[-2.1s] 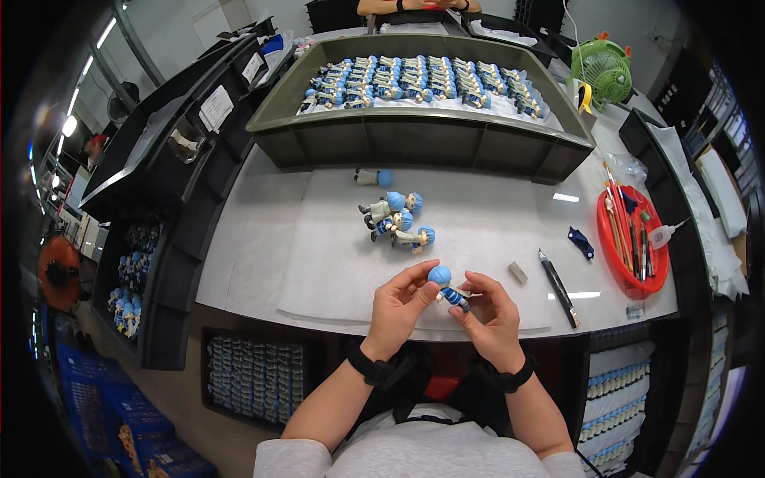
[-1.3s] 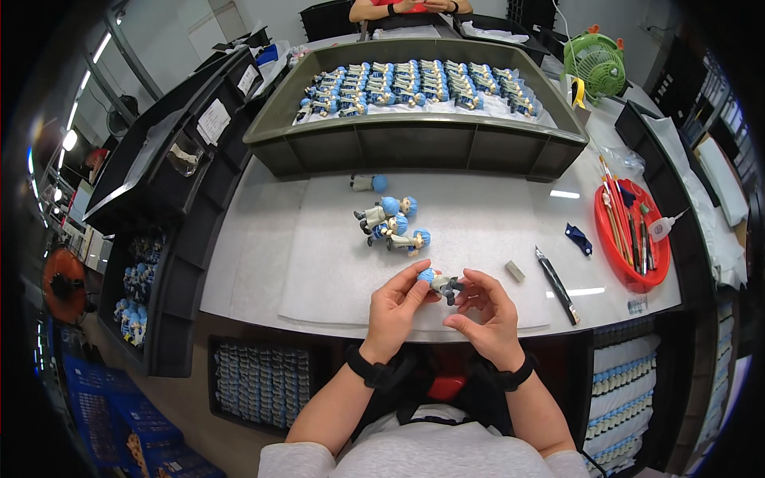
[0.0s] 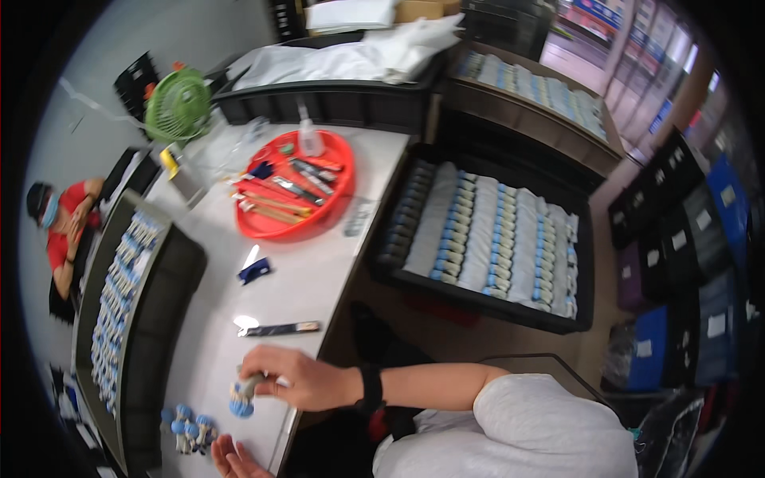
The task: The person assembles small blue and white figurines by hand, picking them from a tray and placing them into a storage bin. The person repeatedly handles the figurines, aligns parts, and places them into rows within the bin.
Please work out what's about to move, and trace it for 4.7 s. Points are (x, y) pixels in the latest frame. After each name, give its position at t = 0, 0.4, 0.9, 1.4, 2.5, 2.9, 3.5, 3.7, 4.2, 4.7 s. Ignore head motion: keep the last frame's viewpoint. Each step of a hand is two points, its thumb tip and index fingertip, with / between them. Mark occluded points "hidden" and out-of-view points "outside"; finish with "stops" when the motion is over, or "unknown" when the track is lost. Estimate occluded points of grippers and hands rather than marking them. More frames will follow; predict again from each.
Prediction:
blue-haired figurine: (245, 396) (537, 191) (554, 214) hidden hidden hidden hidden hidden hidden (549, 213)
blue-haired figurine: (183, 421) (183, 421) (183, 421) (183, 421) (249, 420) (256, 421) (245, 421) (245, 424) (245, 434) (469, 197)
left hand: (229, 457)/(216, 442) (225, 452)/(218, 438) (228, 450)/(220, 439) (242, 441)/(229, 434) (225, 440)/(217, 426) (243, 436)/(228, 424) (236, 438)/(225, 425) (234, 439)/(226, 424) (248, 446)/(226, 435) (226, 453)/(217, 441)
right hand: (265, 385)/(252, 370) (534, 200)/(535, 192) (554, 220)/(554, 216) (552, 208)/(555, 204) (251, 433)/(230, 419) (260, 430)/(236, 414) (263, 439)/(232, 407) (265, 443)/(232, 408) (249, 433)/(236, 422) (472, 205)/(472, 196)

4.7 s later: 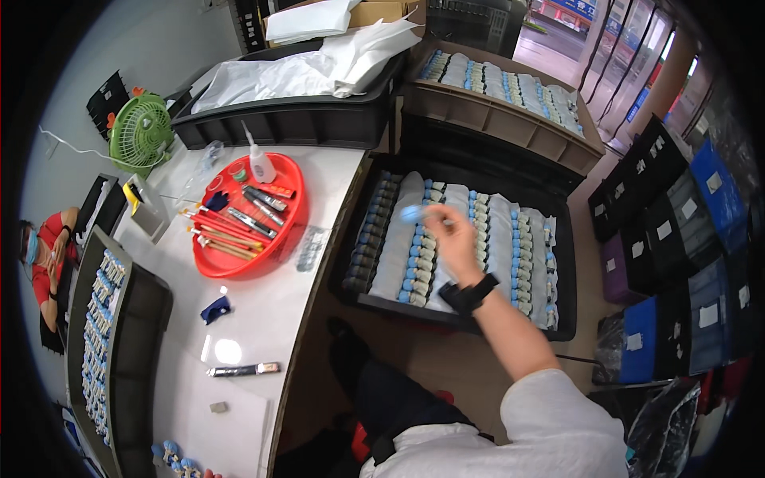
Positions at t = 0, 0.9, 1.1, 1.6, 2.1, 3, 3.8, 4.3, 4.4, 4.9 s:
blue-haired figurine: (422, 215) (517, 208) stops
left hand: outside/(206, 475) outside outside/(209, 477) outside/(204, 477) outside/(202, 477) outside/(201, 471) (216, 474)/(207, 464) (219, 473)/(209, 464) (219, 473)/(210, 463) (223, 472)/(216, 463)
right hand: (429, 221)/(428, 211) (521, 213)/(516, 204) (525, 209)/(519, 201) (529, 211)/(520, 203) (536, 212)/(524, 205) (552, 264)/(546, 259) (562, 285)/(562, 278) (554, 287)/(554, 281) (544, 289)/(544, 281) (522, 303)/(525, 292)

